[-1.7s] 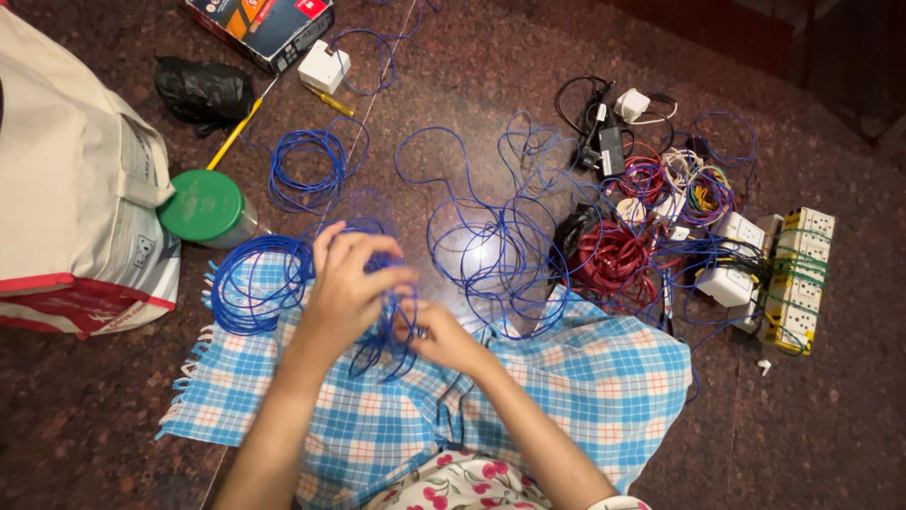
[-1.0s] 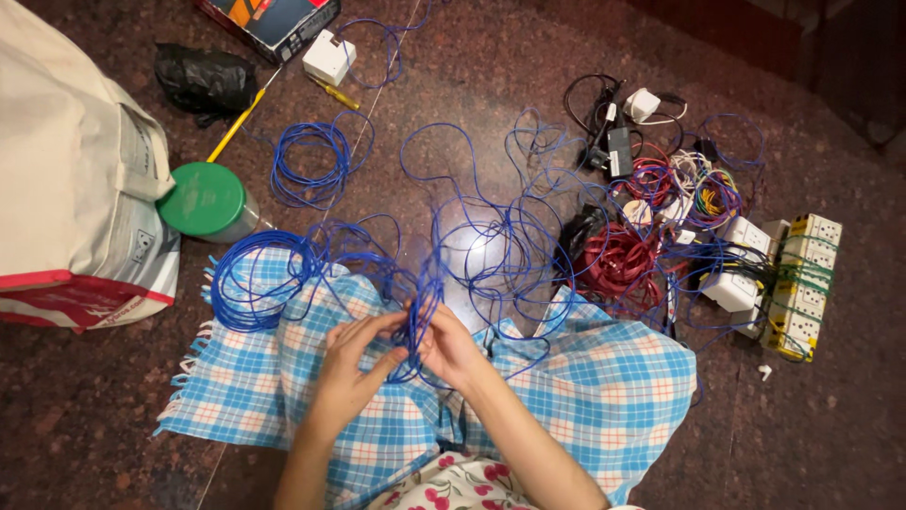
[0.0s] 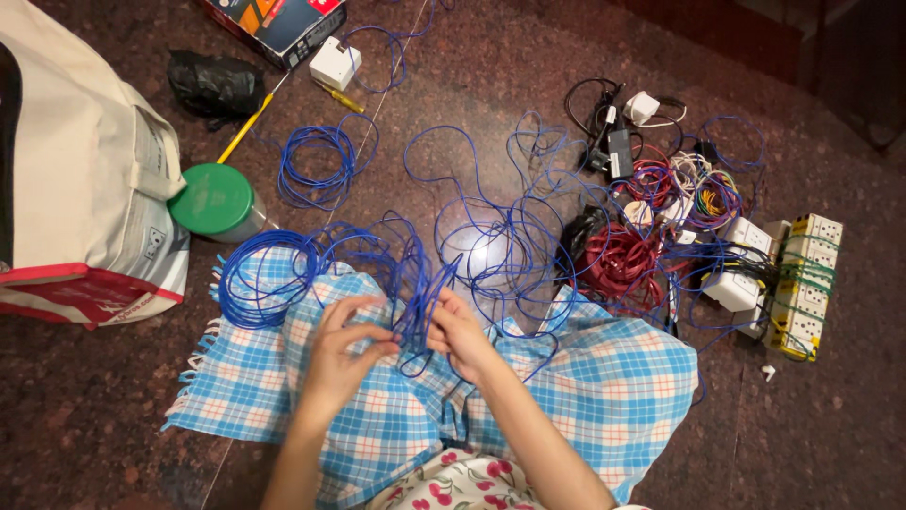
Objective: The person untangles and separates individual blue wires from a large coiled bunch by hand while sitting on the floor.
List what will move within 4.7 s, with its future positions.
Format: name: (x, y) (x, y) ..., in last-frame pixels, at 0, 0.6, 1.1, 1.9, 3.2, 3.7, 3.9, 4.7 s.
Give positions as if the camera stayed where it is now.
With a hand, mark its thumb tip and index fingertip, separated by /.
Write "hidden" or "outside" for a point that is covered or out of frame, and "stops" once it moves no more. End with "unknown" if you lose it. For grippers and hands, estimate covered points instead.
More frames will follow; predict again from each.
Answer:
tangled blue wire bunch: (415, 305) (413, 303) (407, 304) (414, 316) (406, 326) (402, 318) (400, 314) (400, 297)
left hand: (396, 349)/(388, 335) (381, 334)/(373, 326) (344, 339)/(311, 306) (338, 327)/(346, 311) (350, 348)/(358, 327) (349, 347)/(359, 332) (328, 326)/(339, 309) (344, 307)/(310, 335)
right hand: (425, 302)/(414, 295) (424, 312)/(416, 309) (420, 319)/(413, 312) (438, 328)/(430, 322) (415, 337)/(403, 341) (410, 320)/(431, 322) (412, 308)/(431, 311) (447, 284)/(467, 293)

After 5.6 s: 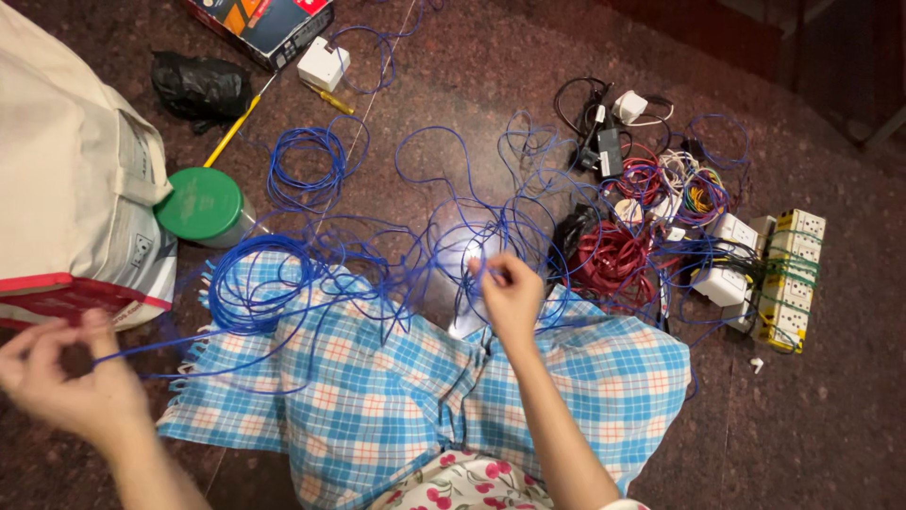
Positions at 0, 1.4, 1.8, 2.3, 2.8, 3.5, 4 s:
tangled blue wire bunch: (361, 290) (380, 279) (392, 255) (308, 261) (365, 273) (348, 301) (254, 285)
left hand: (96, 332)/(94, 356) (415, 307)/(376, 250) (410, 254)/(402, 235) (296, 263)/(272, 251) (381, 283)/(375, 279) (325, 291)/(316, 294) (216, 304)/(194, 300)
right hand: (470, 262)/(484, 272) (377, 373)/(367, 356) (509, 389)/(479, 382) (882, 217)/(873, 215) (417, 284)/(403, 253) (529, 232)/(528, 238) (580, 236)/(575, 244)

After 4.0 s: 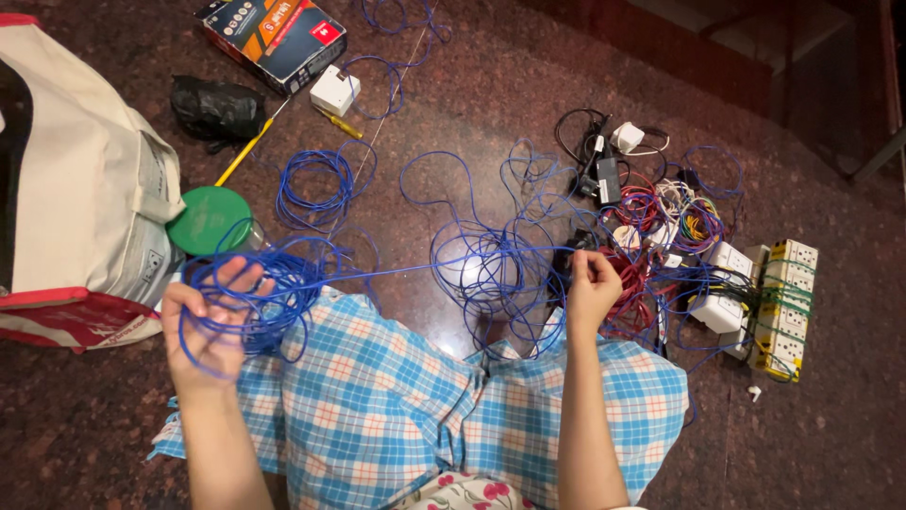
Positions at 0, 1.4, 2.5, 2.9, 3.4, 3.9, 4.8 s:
tangled blue wire bunch: (262, 297) (347, 325) (255, 270) (322, 306) (378, 265) (374, 271) (302, 301)
left hand: (225, 316)/(204, 311) (337, 364)/(340, 328) (193, 274)/(215, 255) (295, 357)/(272, 346) (336, 311)/(328, 304) (337, 271)/(347, 267) (311, 312)/(338, 329)
right hand: (579, 252)/(574, 260) (418, 324)/(418, 323) (606, 259)/(603, 261) (573, 279)/(573, 284) (521, 303)/(545, 325) (523, 338)/(551, 361) (544, 297)/(552, 282)

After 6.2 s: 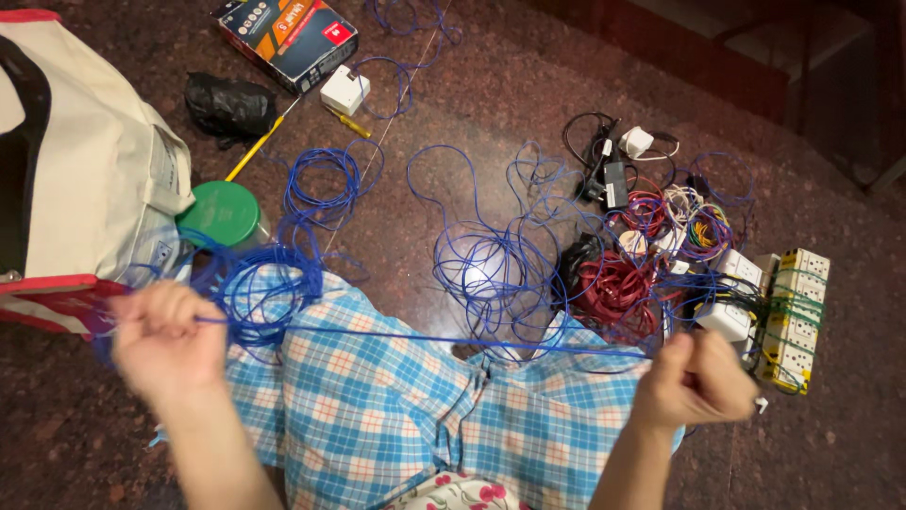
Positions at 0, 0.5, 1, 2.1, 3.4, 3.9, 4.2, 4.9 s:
tangled blue wire bunch: (205, 290) (230, 361) (385, 317) (381, 353) (393, 380) (415, 372) (403, 374) (408, 361)
large blue wire coil: (266, 295) (170, 389) (195, 359) stops
left hand: (110, 290)/(131, 317) (247, 326)/(312, 302) (429, 332)/(430, 325) (380, 353)/(370, 339) (389, 399)/(391, 389) (409, 419)/(430, 393) (362, 434)/(399, 418) (395, 376)/(348, 320)
right hand: (685, 331)/(674, 368) (575, 279)/(584, 276) (435, 315)/(430, 320) (437, 363)/(456, 384) (427, 392)/(424, 389) (440, 376)/(446, 361) (434, 382)/(427, 379) (436, 382)/(440, 379)

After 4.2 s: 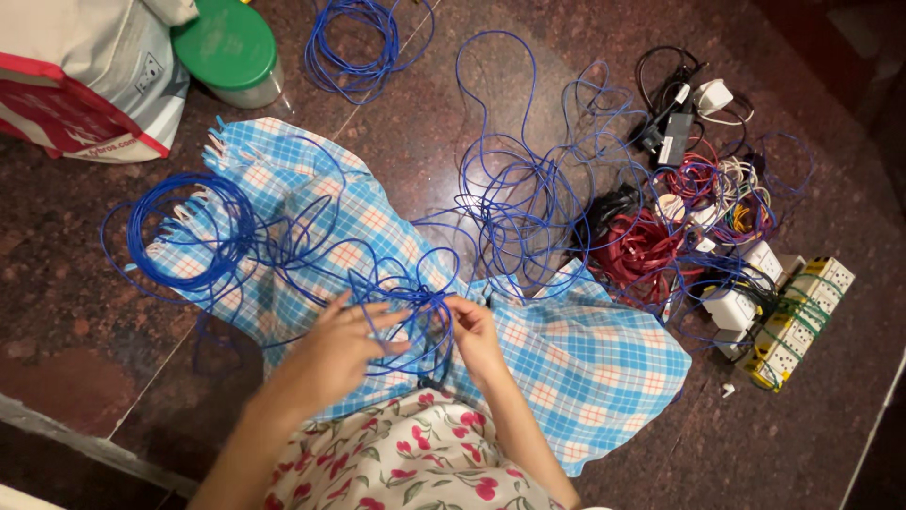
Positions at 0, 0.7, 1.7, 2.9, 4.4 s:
tangled blue wire bunch: (413, 302) (425, 292) (416, 297) (420, 256) (418, 259)
left hand: (363, 354)/(404, 348) (410, 305)/(375, 234) (423, 304)/(409, 294) (431, 275)/(437, 248) (407, 279)/(404, 270)
right hand: (438, 315)/(433, 311) (446, 319)/(451, 317) (446, 326)/(445, 326) (474, 271)/(481, 267) (430, 286)/(423, 290)

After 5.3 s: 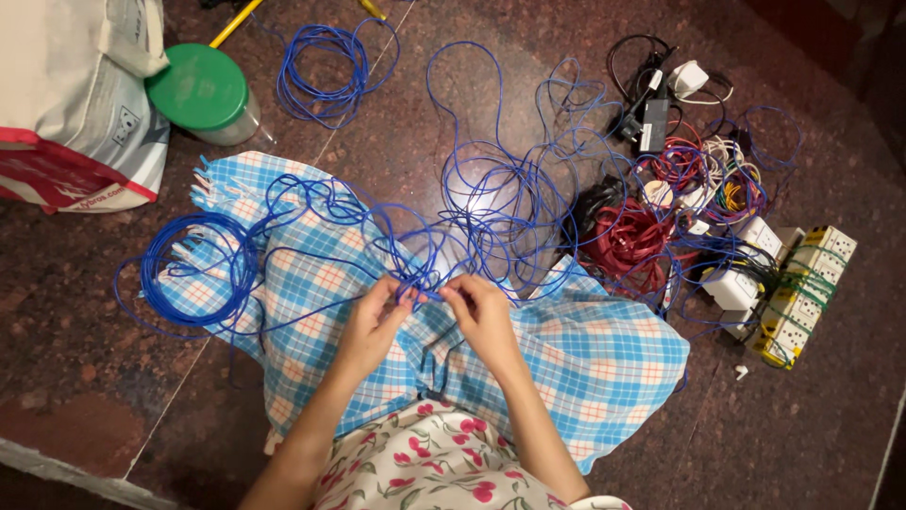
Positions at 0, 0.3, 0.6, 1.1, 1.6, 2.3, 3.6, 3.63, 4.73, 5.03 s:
tangled blue wire bunch: (418, 278) (425, 279) (434, 276) (430, 272) (429, 271) (427, 273) (429, 271) (429, 271) (425, 250) (445, 259)
left hand: (409, 302)/(412, 300) (409, 318)/(420, 313) (417, 304)/(431, 285) (434, 304)/(433, 259) (432, 312)/(430, 286) (434, 322)/(429, 261) (414, 295)/(415, 275) (412, 293)/(412, 274) (357, 278)/(369, 261) (433, 282)/(433, 274)
right hand: (445, 291)/(448, 292) (473, 255)/(476, 258) (476, 261)/(474, 269) (479, 266)/(466, 272) (458, 279)/(458, 276) (444, 295)/(436, 303) (468, 278)/(468, 281) (470, 277)/(469, 280) (492, 265)/(498, 287) (497, 268)/(504, 292)

